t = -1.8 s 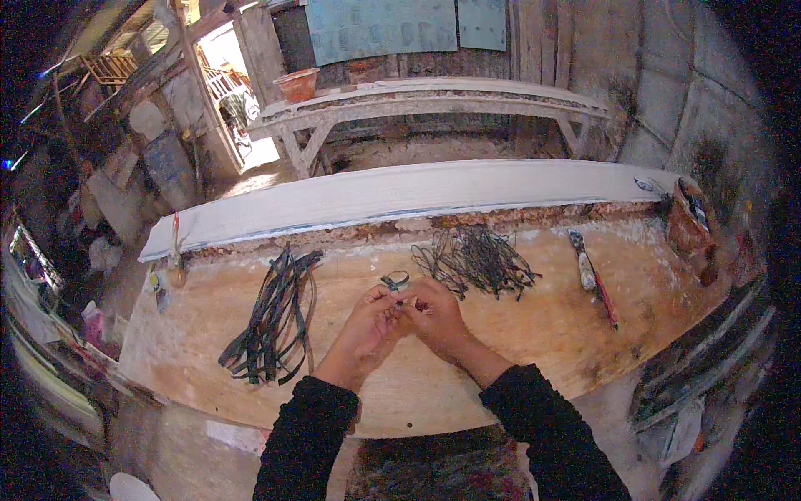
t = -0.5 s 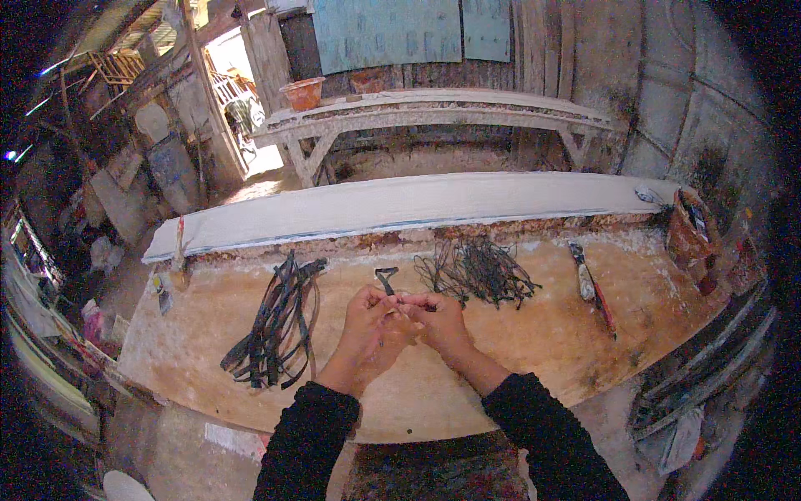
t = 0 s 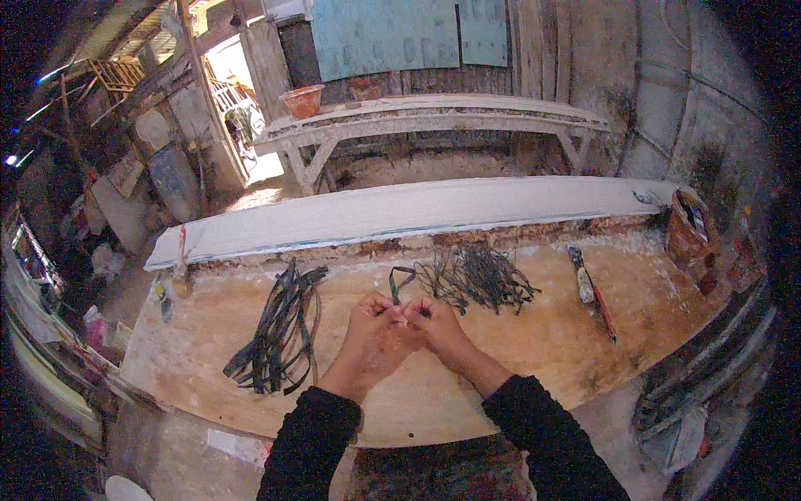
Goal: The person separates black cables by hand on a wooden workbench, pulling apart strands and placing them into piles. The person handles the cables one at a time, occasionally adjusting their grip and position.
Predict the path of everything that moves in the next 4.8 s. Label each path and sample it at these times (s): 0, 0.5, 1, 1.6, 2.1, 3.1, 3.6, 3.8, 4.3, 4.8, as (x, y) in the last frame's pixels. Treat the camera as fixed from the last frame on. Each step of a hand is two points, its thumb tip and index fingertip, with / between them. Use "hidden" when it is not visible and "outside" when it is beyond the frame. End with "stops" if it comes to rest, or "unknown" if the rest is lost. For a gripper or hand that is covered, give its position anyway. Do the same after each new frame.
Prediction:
thin black cable strip: (397, 282) (396, 296) (403, 306) stops
right hand: (405, 311)/(404, 314) (409, 309)/(410, 310) (406, 329)/(400, 315) (406, 327)/(410, 315) (411, 320)/(410, 315) (414, 310)/(412, 309) (412, 306)/(414, 307) (414, 306)/(417, 304) (412, 307)/(411, 308) (411, 314)/(411, 309)

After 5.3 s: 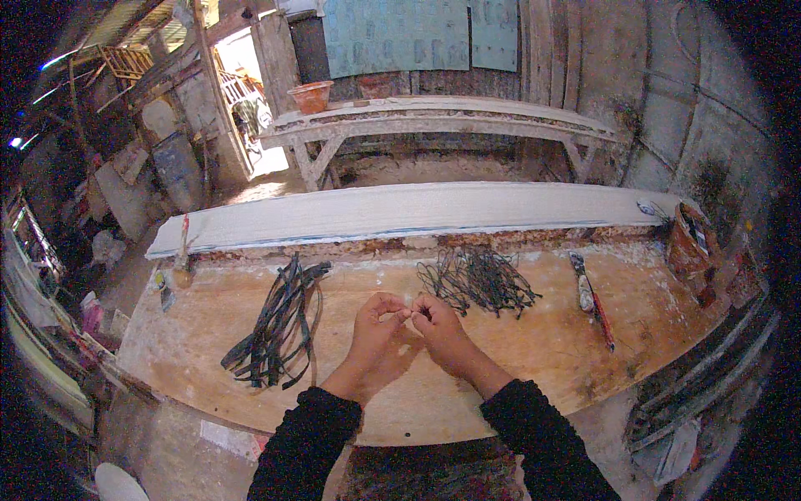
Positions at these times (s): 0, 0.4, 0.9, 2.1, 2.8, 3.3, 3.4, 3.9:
thin black cable strip: (411, 312) (405, 312) (405, 304) (407, 308) (407, 312) (402, 313) (401, 311) (392, 305)
left hand: (408, 312)/(401, 303) (402, 312)/(399, 310) (404, 312)/(402, 305) (406, 314)/(405, 305) (403, 312)/(403, 311) (389, 300)/(386, 300) (389, 298)/(385, 297) (400, 308)/(404, 308)

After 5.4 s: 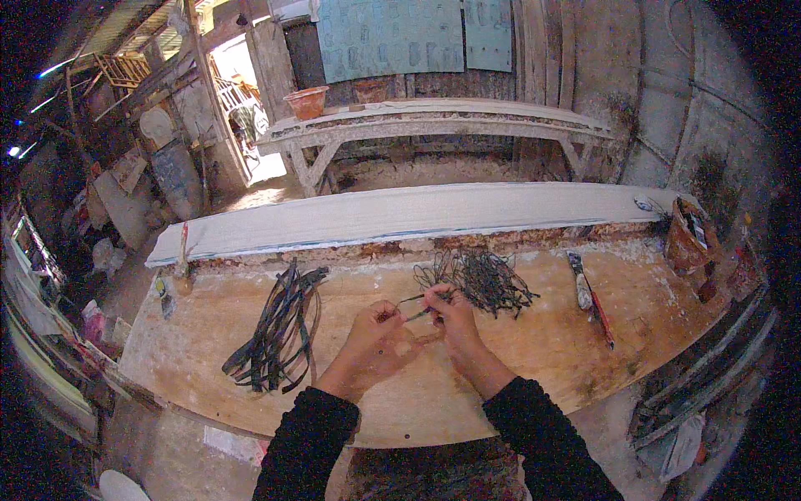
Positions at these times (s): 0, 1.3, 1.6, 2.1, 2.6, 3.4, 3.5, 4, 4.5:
thin black cable strip: (412, 299) (420, 315) (419, 319) (407, 297) (393, 322) (427, 316) (428, 317) (380, 322) (401, 302)
left hand: (403, 317)/(398, 318) (414, 333)/(410, 334) (414, 338)/(410, 338) (397, 315)/(388, 320) (381, 296)/(374, 301) (417, 337)/(412, 336) (418, 339)/(412, 339) (371, 296)/(363, 294) (396, 312)/(393, 310)
right hand: (425, 295)/(429, 294) (430, 313)/(433, 297) (433, 309)/(431, 304) (429, 299)/(429, 293) (407, 333)/(401, 330) (434, 292)/(429, 287) (434, 290)/(429, 285) (391, 341)/(387, 340) (412, 319)/(412, 316)

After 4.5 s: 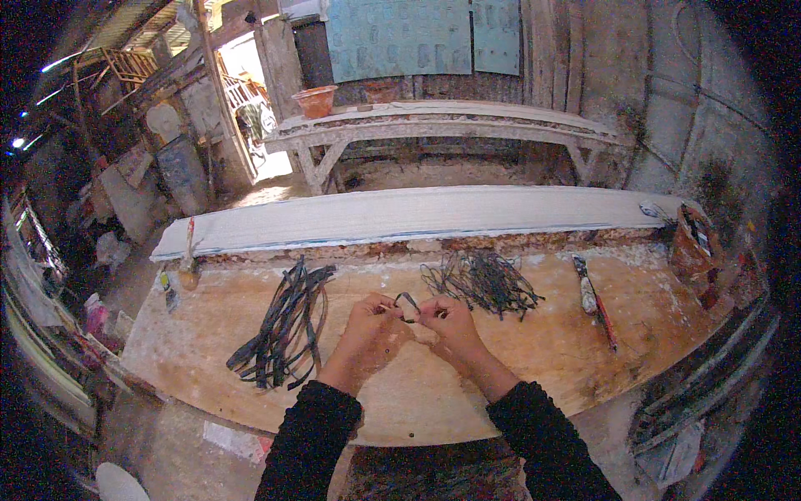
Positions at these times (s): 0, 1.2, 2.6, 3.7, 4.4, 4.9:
thin black cable strip: (407, 302) (412, 308) (397, 316) (391, 322) (441, 321) (397, 305)
left hand: (402, 312)/(399, 310) (402, 311)/(398, 311) (384, 301)/(380, 302) (387, 299)/(385, 302) (431, 344)/(427, 343) (390, 300)/(381, 300)
right hand: (418, 319)/(418, 316) (418, 321)/(422, 319) (404, 333)/(405, 328) (400, 336)/(402, 343) (440, 301)/(443, 301) (417, 320)/(419, 317)

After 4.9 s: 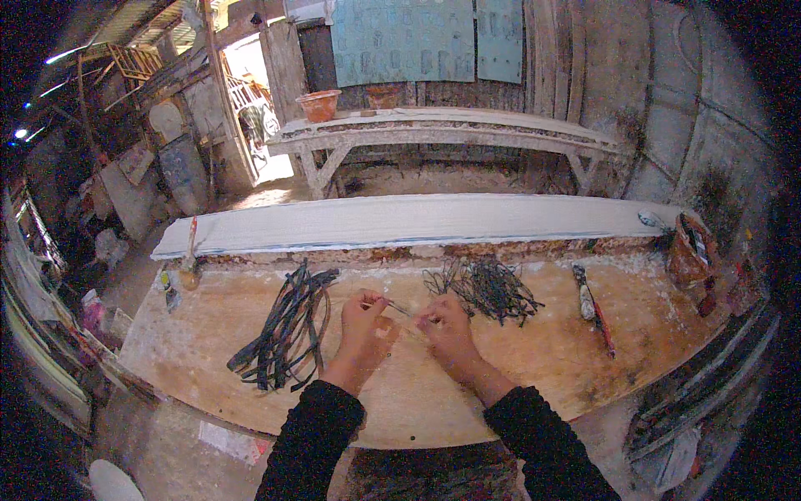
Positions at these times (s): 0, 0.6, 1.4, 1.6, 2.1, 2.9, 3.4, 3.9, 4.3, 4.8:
thin black cable strip: (400, 309) (410, 318) (407, 307) (393, 319) (401, 325) (444, 322) (400, 310) (399, 327) (415, 307) (444, 322)
left hand: (394, 303)/(385, 303) (408, 311)/(407, 312) (396, 309)/(387, 309) (386, 297)/(382, 302) (398, 309)/(396, 309) (441, 349)/(439, 345) (385, 302)/(380, 303) (394, 309)/(390, 310) (415, 317)/(412, 318) (443, 349)/(441, 349)
right hand: (420, 324)/(422, 321) (412, 332)/(415, 331) (427, 320)/(426, 317) (401, 349)/(397, 345) (405, 345)/(408, 343) (444, 304)/(441, 297) (417, 327)/(420, 320) (398, 360)/(396, 347) (428, 320)/(430, 313) (447, 302)/(444, 291)

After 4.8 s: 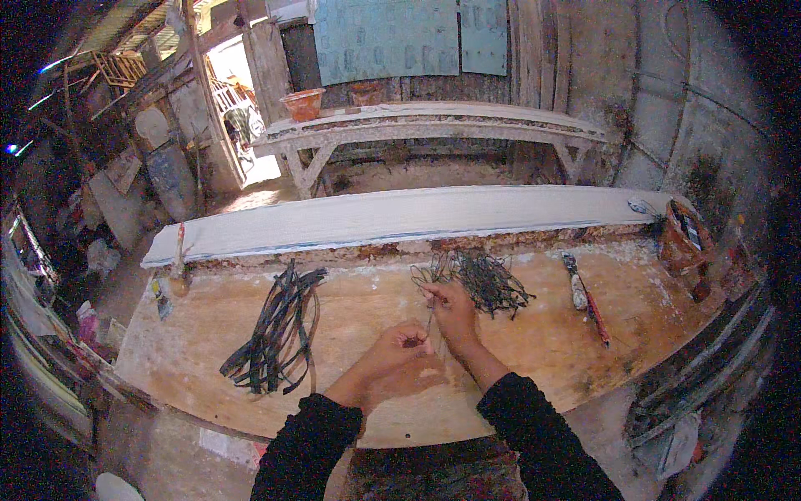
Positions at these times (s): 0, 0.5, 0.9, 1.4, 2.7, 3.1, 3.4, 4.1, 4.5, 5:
thin black cable strip: (431, 318) (392, 303) (382, 310) hidden hidden hidden hidden hidden hidden hidden
flat black cable strip: hidden hidden hidden hidden (392, 312) (393, 313) (398, 320) (403, 323) stops
left hand: (431, 346)/(429, 345) (373, 303)/(369, 302) (357, 298)/(349, 295) (357, 300)/(350, 293) (378, 300)/(384, 295) (372, 298)/(375, 289) (388, 309)/(388, 294) stops
right hand: (432, 297)/(428, 287) (415, 312)/(421, 309) (397, 331)/(410, 333) (422, 311)/(429, 312) (394, 327)/(395, 318) (402, 318)/(400, 320) (401, 322)/(400, 322) (405, 318)/(403, 326) (402, 321)/(399, 325) (401, 331)/(396, 325)

